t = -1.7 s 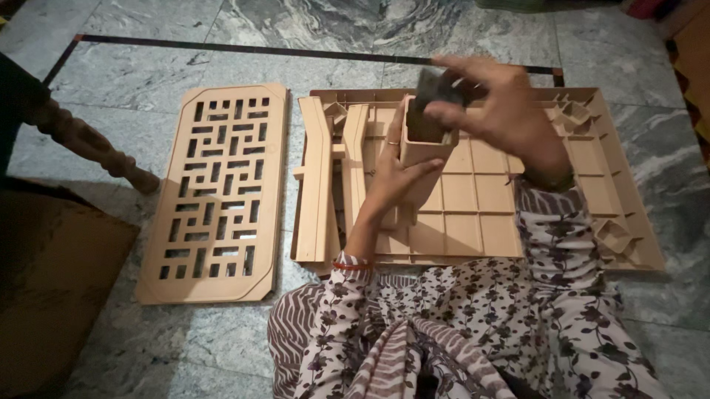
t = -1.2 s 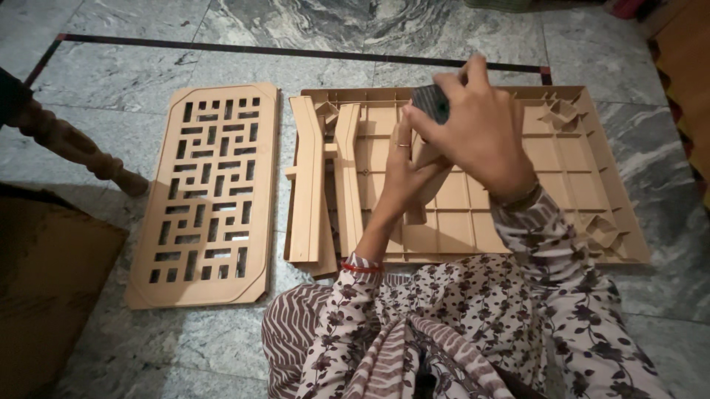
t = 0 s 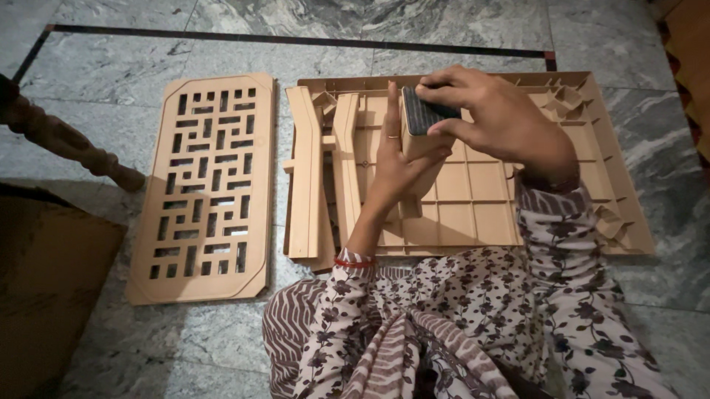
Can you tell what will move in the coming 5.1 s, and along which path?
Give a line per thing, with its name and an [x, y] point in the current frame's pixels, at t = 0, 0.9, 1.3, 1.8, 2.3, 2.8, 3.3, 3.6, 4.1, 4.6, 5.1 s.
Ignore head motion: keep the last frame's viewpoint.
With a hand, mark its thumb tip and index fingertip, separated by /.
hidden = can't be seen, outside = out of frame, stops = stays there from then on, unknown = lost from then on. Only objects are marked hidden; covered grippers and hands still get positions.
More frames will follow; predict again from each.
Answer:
black square foot cap: [430, 110] [434, 117] [431, 120] [435, 120] [445, 124] [458, 129] [427, 115] [416, 110] [437, 91] [511, 89] [491, 120]
beige plastic table leg: [418, 173] [421, 180] [425, 183] [427, 183] [429, 186] [434, 188] [416, 178] [408, 176] [413, 177] stops
left hand: [447, 152]/[390, 85] [452, 159]/[399, 96] [459, 158]/[399, 100] [458, 160]/[403, 101] [459, 163]/[409, 102] [467, 171]/[422, 104] [445, 157]/[391, 98] [434, 155]/[378, 95] [438, 158]/[385, 96] [432, 153]/[376, 92] [440, 158]/[386, 92]
right hand: [431, 133]/[419, 92] [423, 155]/[406, 93] [433, 161]/[400, 94] [429, 165]/[393, 91] [433, 164]/[395, 88] [442, 164]/[408, 91] [437, 153]/[412, 74] [421, 146]/[413, 61] [454, 130]/[444, 23] [557, 102]/[488, 68] [521, 151]/[486, 86]

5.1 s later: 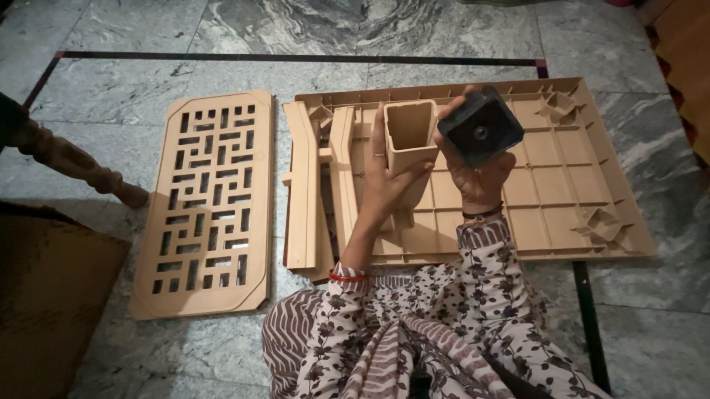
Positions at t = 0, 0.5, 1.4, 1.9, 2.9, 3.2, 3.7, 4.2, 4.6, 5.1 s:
black square foot cap: [480, 129] [486, 134] [507, 105] [515, 123] [417, 127] [419, 127] [417, 127] [410, 130] [415, 128] [421, 127]
right hand: [511, 158]/[474, 95] [518, 158]/[478, 95] [555, 107]/[478, 21] [559, 115]/[488, 62] [427, 156]/[404, 63] [426, 157]/[403, 65] [425, 158]/[398, 80] [418, 160]/[396, 113] [425, 160]/[401, 115] [428, 158]/[402, 116]

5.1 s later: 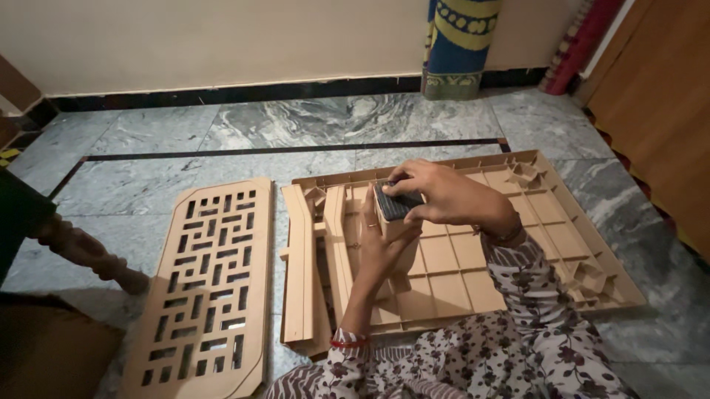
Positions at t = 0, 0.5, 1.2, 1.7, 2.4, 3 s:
black square foot cap: [399, 199] [398, 205] [391, 207] [389, 202] [397, 194] [248, 205]
beige plastic table leg: [401, 252] [400, 256] [396, 255] [394, 253] [398, 250] [351, 240]
left hand: [418, 230]/[368, 188] [417, 235]/[368, 193] [418, 238]/[363, 193] [411, 232]/[357, 192] [418, 227]/[366, 177] [261, 245]/[273, 206]
right hand: [409, 224]/[383, 191] [406, 230]/[380, 199] [404, 233]/[380, 200] [396, 228]/[373, 198] [411, 302]/[426, 254] [440, 259]/[464, 227]

